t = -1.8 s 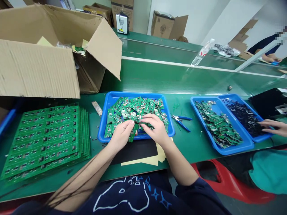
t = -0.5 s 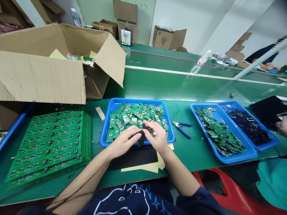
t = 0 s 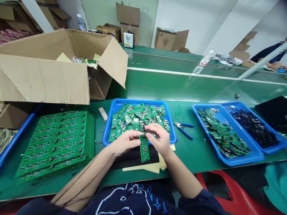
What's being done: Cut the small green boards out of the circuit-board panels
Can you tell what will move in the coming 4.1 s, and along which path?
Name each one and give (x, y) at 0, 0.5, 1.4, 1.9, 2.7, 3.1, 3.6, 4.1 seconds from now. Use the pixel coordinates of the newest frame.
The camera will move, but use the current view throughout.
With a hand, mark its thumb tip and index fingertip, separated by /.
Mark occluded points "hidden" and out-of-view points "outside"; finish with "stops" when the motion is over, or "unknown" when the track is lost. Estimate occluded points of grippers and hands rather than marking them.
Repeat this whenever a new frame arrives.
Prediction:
small green circuit board: (144, 148) (140, 136) (140, 131) (132, 124) (140, 130) (140, 130) (141, 131) (142, 138)
thin black tape strip: (145, 130) (139, 121) (148, 130) (139, 122) (143, 132) (146, 135) (144, 134) (145, 130)
left hand: (143, 143)/(147, 140) (142, 139)/(141, 133) (140, 133)/(140, 127) (134, 128)/(133, 121) (140, 132)/(139, 127) (138, 131)/(139, 127) (141, 135)/(142, 128) (144, 134)/(142, 136)
right hand: (147, 134)/(144, 130) (154, 127)/(152, 129) (145, 136)/(143, 134) (148, 136)/(145, 129) (143, 131)/(144, 133) (146, 134)/(147, 136) (143, 134)/(145, 135) (146, 129)/(143, 128)

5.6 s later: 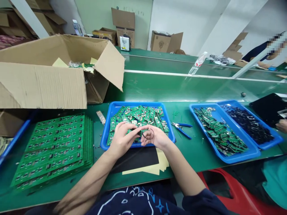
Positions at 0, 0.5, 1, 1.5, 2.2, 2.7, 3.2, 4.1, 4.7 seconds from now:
small green circuit board: (139, 131) (139, 131) (140, 131) (134, 134) (146, 135) (218, 122) hidden hidden hidden
small green circuit board: hidden hidden hidden hidden hidden hidden (121, 118) (122, 125) (134, 134)
thin black tape strip: (148, 134) (148, 137) (148, 138) hidden hidden hidden (180, 107) (155, 118) (137, 126)
left hand: (136, 134)/(142, 129) (137, 134)/(140, 127) (138, 135)/(142, 129) (135, 129)/(135, 138) (140, 134)/(144, 133) (128, 128)/(128, 123) (123, 120)/(127, 117) (130, 125)/(130, 124) (135, 129)/(134, 130)
right hand: (147, 127)/(141, 131) (142, 133)/(143, 135) (141, 134)/(144, 136) (150, 129)/(159, 111) (152, 128)/(153, 114) (216, 120)/(224, 108) (177, 117)/(188, 102) (143, 127)/(137, 123) (137, 131)/(136, 132)

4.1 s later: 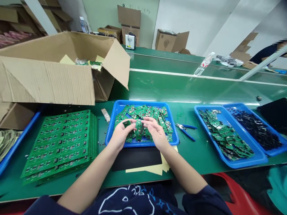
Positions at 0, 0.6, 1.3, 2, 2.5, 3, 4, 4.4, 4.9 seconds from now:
small green circuit board: (127, 124) (139, 132) (136, 139) (136, 140) (136, 138) (137, 132) (142, 127) stops
thin black tape strip: (160, 118) (142, 125) (142, 130) (142, 131) (142, 129) (144, 124) (145, 128) (149, 135) (146, 131)
left hand: (135, 124)/(135, 123) (140, 127)/(138, 128) (141, 133)/(144, 130) (142, 132)/(146, 130) (142, 128)/(144, 129) (140, 127)/(143, 124) (140, 130)/(142, 123) (141, 131)/(143, 123) (142, 132)/(143, 124)
right hand: (148, 126)/(142, 122) (142, 129)/(141, 131) (144, 133)/(144, 137) (143, 134)/(146, 140) (145, 131)/(147, 135) (149, 127)/(148, 128) (149, 123)/(144, 125) (144, 130)/(142, 127) (144, 131)/(145, 132)

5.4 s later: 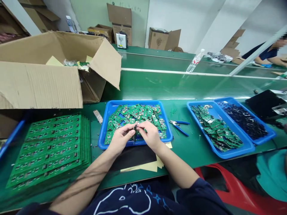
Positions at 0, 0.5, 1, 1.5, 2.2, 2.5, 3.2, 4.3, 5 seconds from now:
small green circuit board: (135, 134) (135, 134) (135, 132) (135, 132) (138, 130) (138, 131) (134, 131) (131, 134) (222, 124)
thin black tape strip: (136, 127) (137, 125) (137, 122) (136, 124) (141, 121) (140, 124) (135, 125) (133, 127) hidden
left hand: (136, 131)/(137, 125) (136, 131)/(138, 127) (136, 131)/(136, 126) (135, 130)/(136, 125) (137, 134)/(138, 127) (137, 133)/(137, 126) (133, 130)/(134, 123) (131, 126)/(133, 130) (141, 133)/(142, 130)
right hand: (138, 128)/(136, 130) (140, 126)/(138, 122) (142, 125)/(138, 124) (138, 128)/(138, 130) (144, 123)/(143, 121) (140, 128)/(141, 131) (137, 129)/(136, 127) (136, 130)/(137, 114) (219, 121)/(228, 113)

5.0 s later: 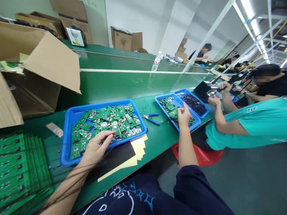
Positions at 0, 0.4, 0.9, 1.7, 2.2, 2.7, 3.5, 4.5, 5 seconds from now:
black adhesive sheet: (112, 160) (112, 160) (112, 160) (116, 163) (109, 176) (106, 175) (108, 171) stops
thin black tape strip: hidden hidden hidden hidden (117, 158) (176, 126) (119, 123) (110, 130) (110, 131)
left hand: (113, 136)/(115, 133) (115, 140)/(118, 137) (109, 174)/(110, 168) (106, 202)/(108, 182) (110, 198)/(112, 176) (109, 186)/(105, 176) (111, 140)/(109, 142) (112, 133)/(114, 136) (111, 133)/(111, 137)
right hand: (178, 110)/(182, 103) (172, 113)/(171, 110) (148, 130)/(149, 130) (91, 180)/(84, 182) (122, 156)/(123, 157) (177, 114)/(177, 116) (120, 121)/(118, 118) (115, 131)/(105, 126) (114, 131)/(104, 126)

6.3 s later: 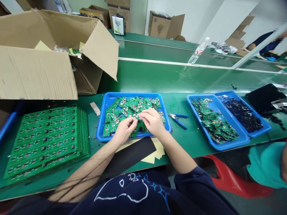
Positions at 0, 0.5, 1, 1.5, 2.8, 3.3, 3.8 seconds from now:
small green circuit board: (135, 127) (137, 123) (139, 122) (136, 120) (135, 120) (135, 121) (133, 119)
thin black tape strip: (139, 118) (137, 119) (140, 117) (141, 112) (142, 121) (139, 121) (147, 129)
left hand: (137, 121)/(136, 126) (136, 122)/(138, 121) (140, 127)/(139, 120) (136, 122)/(136, 117) (130, 120)/(135, 117) (130, 120)/(133, 116) (129, 120)/(130, 116)
right hand: (142, 116)/(138, 115) (140, 119)/(139, 120) (141, 118)/(140, 119) (140, 120)/(136, 117) (142, 120)/(138, 122) (138, 122)/(139, 124) (145, 119)/(141, 120)

